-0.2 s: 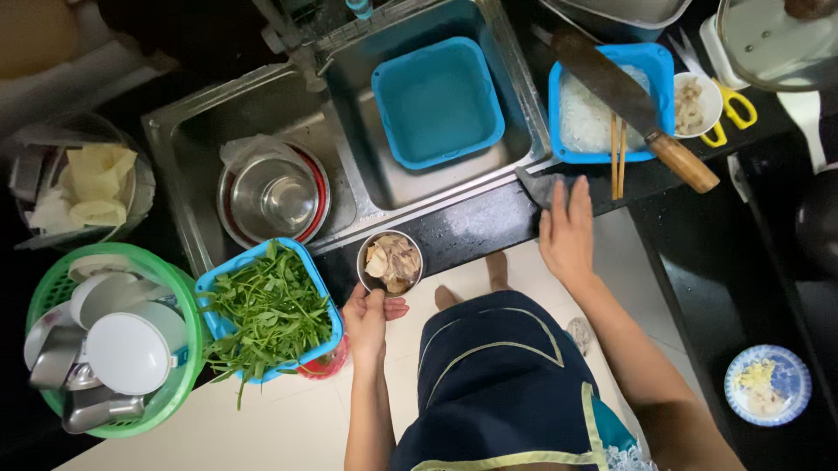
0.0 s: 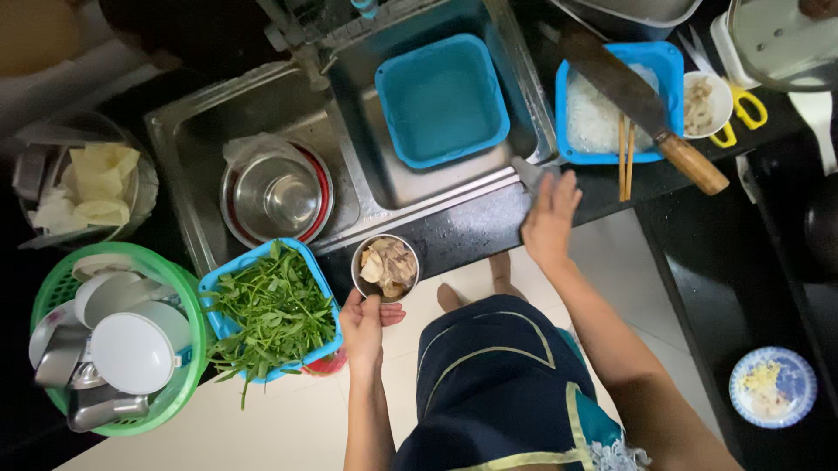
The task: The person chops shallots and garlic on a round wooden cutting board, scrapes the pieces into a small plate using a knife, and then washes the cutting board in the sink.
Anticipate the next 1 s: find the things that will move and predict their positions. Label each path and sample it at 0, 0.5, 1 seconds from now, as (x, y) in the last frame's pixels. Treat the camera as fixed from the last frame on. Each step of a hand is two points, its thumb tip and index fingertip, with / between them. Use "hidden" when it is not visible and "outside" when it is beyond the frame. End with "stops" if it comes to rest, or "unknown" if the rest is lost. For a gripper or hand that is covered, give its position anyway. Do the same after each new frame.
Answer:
small metal bowl of meat: (385, 267) (356, 279) (453, 228)
gray wiping cloth: (534, 177) (567, 186) (600, 196)
left hand: (375, 295)/(381, 284) (347, 306)/(351, 292) (435, 246)/(440, 240)
right hand: (535, 209)/(548, 175) (371, 274)/(361, 242) (614, 237)/(618, 200)

